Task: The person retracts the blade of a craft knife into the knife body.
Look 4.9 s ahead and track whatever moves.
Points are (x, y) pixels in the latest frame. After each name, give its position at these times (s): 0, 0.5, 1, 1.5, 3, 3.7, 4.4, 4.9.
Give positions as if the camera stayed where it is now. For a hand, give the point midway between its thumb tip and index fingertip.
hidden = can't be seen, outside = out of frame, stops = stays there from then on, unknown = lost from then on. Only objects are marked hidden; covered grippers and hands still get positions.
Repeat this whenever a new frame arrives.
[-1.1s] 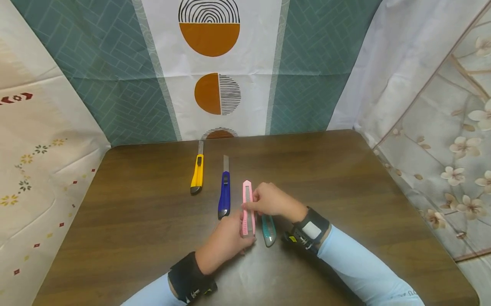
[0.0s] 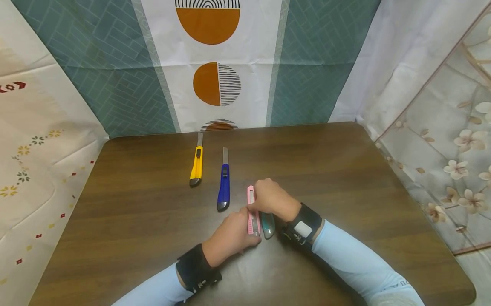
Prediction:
pink craft knife: (253, 212) (254, 213) (256, 223) stops
blue craft knife: (224, 185) (224, 185) (228, 188) (238, 184) (257, 185) stops
left hand: (253, 228) (255, 228) (219, 193) (231, 193) (254, 197) stops
right hand: (250, 207) (250, 207) (253, 192) (255, 189) (248, 161) stops

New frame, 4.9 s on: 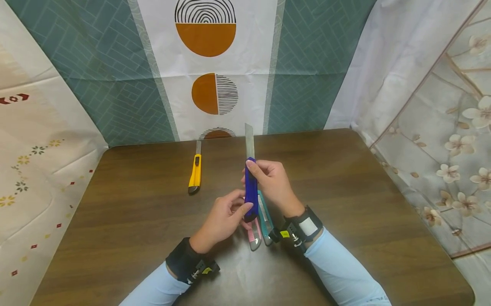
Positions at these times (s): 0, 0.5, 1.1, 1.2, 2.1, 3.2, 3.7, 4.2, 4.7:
blue craft knife: (251, 185) (250, 185) (249, 184) (249, 184) (249, 183) (248, 181) (247, 181) stops
left hand: (252, 202) (252, 202) (251, 201) (250, 200) (251, 200) (248, 198) (247, 199) (245, 197) (244, 195)

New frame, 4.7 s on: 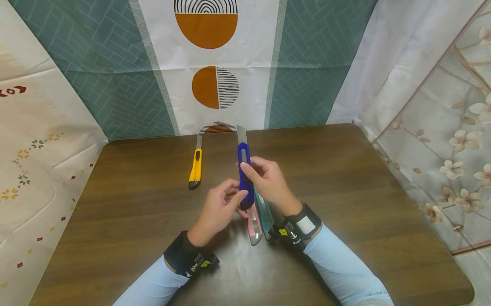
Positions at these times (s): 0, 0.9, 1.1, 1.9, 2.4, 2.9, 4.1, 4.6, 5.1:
blue craft knife: (245, 173) (247, 171) (247, 170) (245, 169) (245, 168) (245, 168) (243, 166) stops
left hand: (245, 191) (245, 193) (244, 192) (242, 190) (241, 190) (241, 190) (238, 188) (237, 186) (235, 185)

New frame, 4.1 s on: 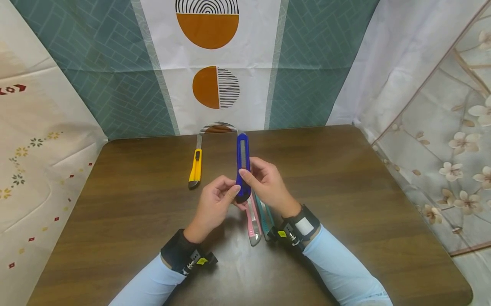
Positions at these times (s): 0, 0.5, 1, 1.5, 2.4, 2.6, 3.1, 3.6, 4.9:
blue craft knife: (243, 167) (240, 165) (239, 164) (237, 164) (237, 162) (237, 162) (234, 164) (238, 211) (244, 216)
left hand: (238, 188) (237, 186) (235, 185) (235, 185) (233, 185) (233, 184) (232, 185) (236, 232) (233, 227)
right hand: (237, 170) (236, 173) (234, 173) (233, 174) (232, 174) (232, 173) (230, 177) (237, 208) (241, 199)

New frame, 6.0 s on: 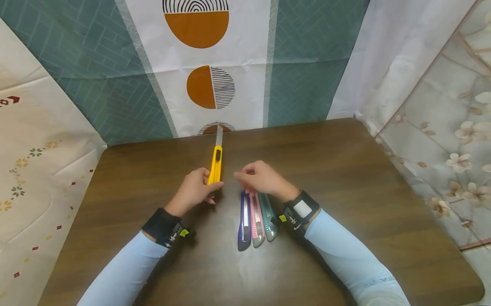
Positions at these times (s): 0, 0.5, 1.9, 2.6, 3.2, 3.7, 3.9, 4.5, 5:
yellow craft knife: (216, 167) (237, 181) (244, 185) (244, 184) (243, 185) (243, 185) (242, 184) (239, 183) (239, 182)
left hand: (214, 184) (243, 202) (248, 203) (248, 203) (247, 203) (247, 203) (246, 203) (244, 201) (243, 200)
right hand: (235, 179) (234, 162) (239, 167) (238, 166) (237, 167) (236, 167) (236, 165) (232, 166) (232, 166)

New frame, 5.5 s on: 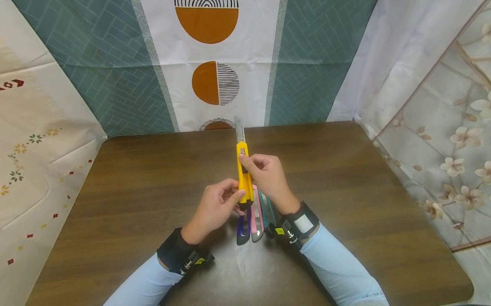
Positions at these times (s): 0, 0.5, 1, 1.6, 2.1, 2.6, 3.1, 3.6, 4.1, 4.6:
yellow craft knife: (244, 172) (244, 171) (242, 169) (242, 168) (241, 168) (239, 166) (237, 164) (236, 163) stops
left hand: (244, 193) (244, 191) (242, 189) (241, 188) (240, 187) (237, 185) (236, 184) (234, 182) stops
right hand: (237, 164) (237, 161) (235, 161) (234, 160) (234, 164) (232, 165) (230, 165) (230, 167) (228, 170) (227, 171)

